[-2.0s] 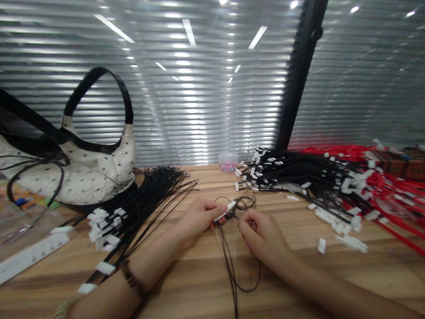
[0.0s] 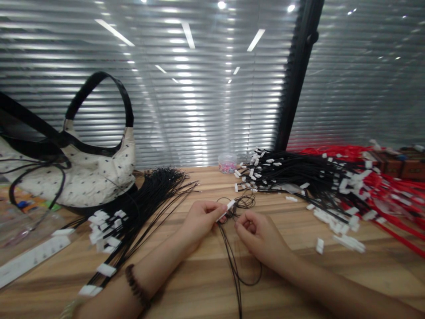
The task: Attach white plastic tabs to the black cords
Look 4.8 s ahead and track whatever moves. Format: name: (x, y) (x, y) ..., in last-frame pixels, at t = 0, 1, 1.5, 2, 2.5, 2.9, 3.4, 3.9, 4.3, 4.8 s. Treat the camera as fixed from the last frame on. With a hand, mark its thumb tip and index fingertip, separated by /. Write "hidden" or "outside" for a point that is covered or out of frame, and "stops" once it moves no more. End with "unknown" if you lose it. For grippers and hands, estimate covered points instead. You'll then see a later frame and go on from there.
black cord bundle with white tabs: (232, 213) (251, 240) (233, 213) (232, 212) (231, 211) (229, 210) (231, 214) stops
left hand: (232, 206)/(230, 217) (242, 234)/(235, 245) (234, 209)/(229, 223) (230, 206)/(229, 217) (229, 206)/(229, 216) (229, 204)/(227, 215) (231, 209)/(228, 222) (230, 208)/(227, 219) (229, 207)/(228, 218) (232, 209)/(228, 222)
right hand: (237, 226)/(239, 231) (251, 198)/(239, 208) (230, 228)/(224, 236) (226, 240)/(224, 248) (257, 233)/(253, 237) (304, 189)/(289, 192) (233, 235)/(240, 253) (236, 232)/(243, 252) (236, 232)/(240, 251) (241, 240)/(252, 250)

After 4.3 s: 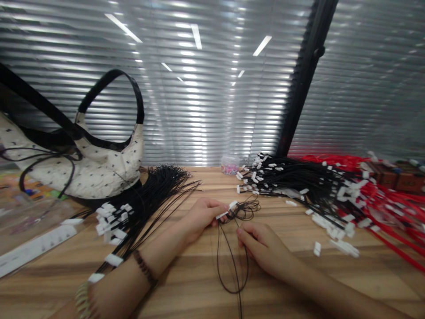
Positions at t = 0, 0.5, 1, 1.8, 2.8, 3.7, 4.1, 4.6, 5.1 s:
black cord bundle with white tabs: (235, 213) (238, 214) (239, 216) (239, 217) (241, 218) (252, 216) (253, 232) (240, 215) (240, 215)
left hand: (233, 207)/(231, 217) (236, 209)/(231, 221) (238, 211)/(231, 224) (238, 212)/(231, 226) (242, 215)/(238, 228) (239, 210)/(237, 221) (242, 228)/(235, 239) (235, 212)/(229, 224) (236, 213)/(229, 225)
right hand: (239, 231)/(242, 249) (243, 239)/(253, 249) (243, 241)/(249, 253) (242, 240)/(247, 252) (240, 229)/(236, 238) (258, 203)/(245, 203) (256, 203)/(250, 203) unknown

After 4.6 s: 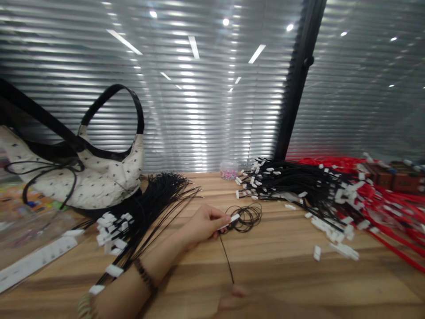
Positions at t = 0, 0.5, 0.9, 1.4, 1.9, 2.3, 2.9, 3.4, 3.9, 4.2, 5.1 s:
left hand: (235, 218)/(229, 231) (235, 219)/(229, 231) (235, 219)/(229, 231) (233, 216)/(228, 228) (233, 214)/(230, 225) (233, 212)/(229, 223) (232, 209)/(230, 222) (231, 209)/(230, 222) (231, 209)/(230, 223) (232, 209)/(231, 223) (236, 215)/(235, 226)

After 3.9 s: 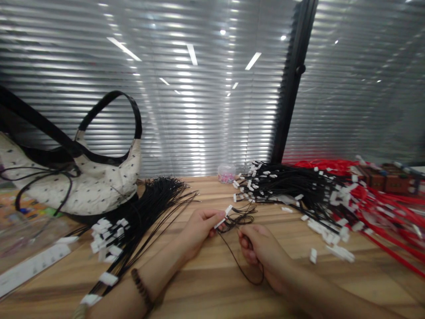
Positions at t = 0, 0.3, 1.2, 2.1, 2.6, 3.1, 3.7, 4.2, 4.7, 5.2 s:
black cord bundle with white tabs: (235, 220) (236, 221) (237, 222) (239, 223) (240, 223) (226, 211) (243, 230) (254, 265) (235, 238) (240, 224)
left hand: (228, 212)/(226, 227) (229, 213)/(227, 227) (233, 219)/(232, 230) (235, 221)/(234, 235) (238, 224)/(236, 238) (219, 201)/(218, 208) (225, 218)/(223, 229) (239, 258)/(236, 266) (239, 235)/(235, 245) (212, 201)/(211, 209)
right hand: (241, 229)/(241, 238) (237, 230)/(241, 242) (238, 229)/(241, 243) (235, 230)/(238, 243) (236, 231)/(240, 245) (232, 236)/(233, 245) (253, 215)/(246, 218) (257, 212)/(249, 211) (239, 240)/(236, 245) (277, 231)/(283, 239)

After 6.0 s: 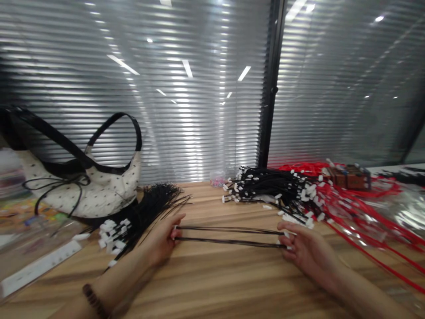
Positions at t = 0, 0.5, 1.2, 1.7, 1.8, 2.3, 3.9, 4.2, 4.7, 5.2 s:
black cord bundle with white tabs: (230, 236) (223, 246) (223, 231) (229, 238) (229, 236) (230, 240) (221, 252) (218, 253) (227, 246) (227, 245)
left hand: (186, 213)/(178, 218) (172, 238)/(164, 240) (180, 242)/(171, 248) (178, 234)/(168, 243) (182, 238)/(171, 247) (170, 238)/(161, 236) unknown
right hand: (283, 224)/(282, 225) (280, 238)/(283, 238) (270, 247)/(265, 240) (283, 227)/(285, 227) (279, 228)/(278, 230) (293, 220)/(293, 221) (288, 281)/(272, 280) (289, 288)/(268, 280) (284, 232)/(280, 228) (283, 232)/(279, 227)

